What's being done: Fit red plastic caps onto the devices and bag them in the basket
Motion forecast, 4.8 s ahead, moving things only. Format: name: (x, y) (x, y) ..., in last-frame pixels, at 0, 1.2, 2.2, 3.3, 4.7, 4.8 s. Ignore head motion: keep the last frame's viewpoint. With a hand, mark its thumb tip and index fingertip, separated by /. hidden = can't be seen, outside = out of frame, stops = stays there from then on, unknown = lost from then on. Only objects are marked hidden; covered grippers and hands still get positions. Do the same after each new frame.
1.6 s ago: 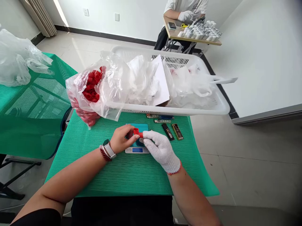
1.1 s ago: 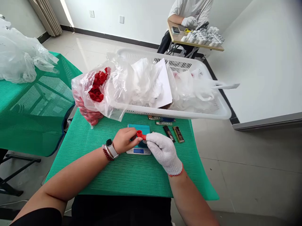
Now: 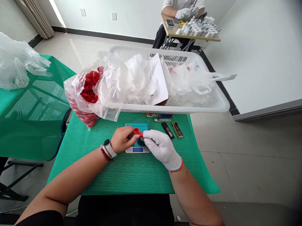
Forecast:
red plastic elbow fitting: (138, 132) (136, 135) (140, 136) (141, 136) (143, 142) (142, 141)
left hand: (139, 134)/(131, 140) (140, 137)/(133, 142) (142, 139)/(139, 140) (141, 137)/(143, 136) (144, 145)/(140, 145) (143, 144)/(138, 146)
right hand: (146, 139)/(139, 137) (142, 143)/(137, 141) (144, 142)/(141, 140) (145, 141)/(139, 140) (146, 143)/(146, 148) (146, 144)/(145, 146)

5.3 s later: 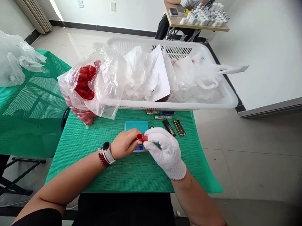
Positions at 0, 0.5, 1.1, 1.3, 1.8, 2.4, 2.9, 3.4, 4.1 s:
left hand: (142, 141)/(140, 142) (142, 141)/(141, 139) (143, 142)/(142, 135) (143, 142)/(142, 138) (144, 141)/(142, 135) (143, 141)/(141, 136) stops
right hand: (145, 142)/(145, 143) (149, 140)/(148, 139) (145, 142)/(140, 139) (145, 141)/(140, 142) (145, 139)/(141, 139) (145, 139)/(139, 140) (143, 140)/(137, 138) stops

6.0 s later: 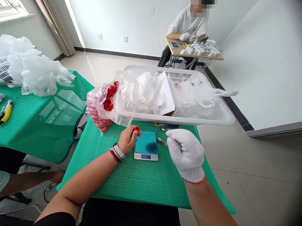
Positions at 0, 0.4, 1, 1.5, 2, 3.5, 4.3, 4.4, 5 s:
red plastic elbow fitting: (137, 131) (135, 127) (135, 127) (139, 137) (147, 219) (112, 183) outside outside (114, 201)
thin translucent plastic bag: hidden hidden (152, 92) (156, 127) (150, 168) outside outside outside outside
left hand: (138, 131)/(139, 131) (134, 124)/(135, 132) (134, 122)/(135, 131) (141, 133)/(140, 138) outside/(147, 209) (111, 190)/(115, 175) outside outside (115, 202)/(119, 201)
right hand: (168, 138)/(166, 134) (143, 100)/(150, 99) (161, 90)/(162, 98) (176, 142)/(169, 141) (148, 198)/(147, 207) outside (166, 204)/(158, 203) (167, 205)/(158, 203) outside

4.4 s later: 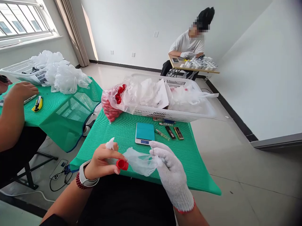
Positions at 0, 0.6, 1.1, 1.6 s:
red plastic elbow fitting: (122, 164) (121, 150) (124, 158) hidden
thin translucent plastic bag: (139, 163) (130, 168) (135, 169) (132, 157)
left hand: (123, 172)/(128, 162) (123, 147)/(125, 153) (127, 154)/(125, 145) (137, 170)/(136, 143)
right hand: (157, 156)/(150, 154) (155, 172)/(151, 179) (155, 168)/(155, 178) (138, 152)/(133, 151)

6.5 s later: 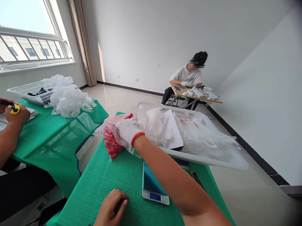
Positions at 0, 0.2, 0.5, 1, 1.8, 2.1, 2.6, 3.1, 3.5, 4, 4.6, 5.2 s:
red plastic elbow fitting: hidden hidden (169, 172) (153, 174) (162, 168) (162, 168) (162, 168) (162, 168) (162, 168) (161, 166) (163, 167) (152, 167)
black and gold lighter: (197, 180) (197, 180) (197, 180) (197, 180) (197, 180) (197, 180) (199, 178) (200, 177) (199, 175) (197, 168) (196, 170) (173, 174)
left hand: (127, 200)/(128, 204) (127, 199)/(129, 203) (129, 199)/(130, 202) (132, 201)/(132, 200) (139, 169)/(133, 174) (139, 170)/(134, 174) (140, 170)/(135, 173) (140, 168)/(134, 171) (139, 164)/(135, 166) (164, 170)/(161, 167) (167, 165)/(167, 168) (154, 168)/(155, 163)

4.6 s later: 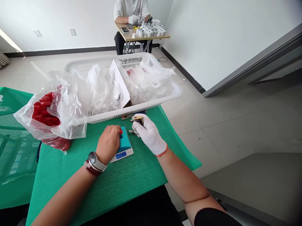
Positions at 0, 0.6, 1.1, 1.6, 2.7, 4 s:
red plastic elbow fitting: (120, 131) (110, 137) (111, 135) (113, 136) stops
black and gold lighter: (139, 121) (123, 135) (123, 135) (123, 135) (122, 137) (143, 125)
left hand: (118, 129)/(121, 131) (108, 139)/(107, 134) (109, 137)/(109, 132) (111, 139)/(108, 135) (113, 142)/(111, 137) (111, 140)/(109, 137)
right hand: (134, 122)/(132, 119) (125, 130)/(123, 135) (125, 131)/(121, 134) (125, 132)/(123, 136) (125, 135)/(122, 135) (139, 126)/(143, 124)

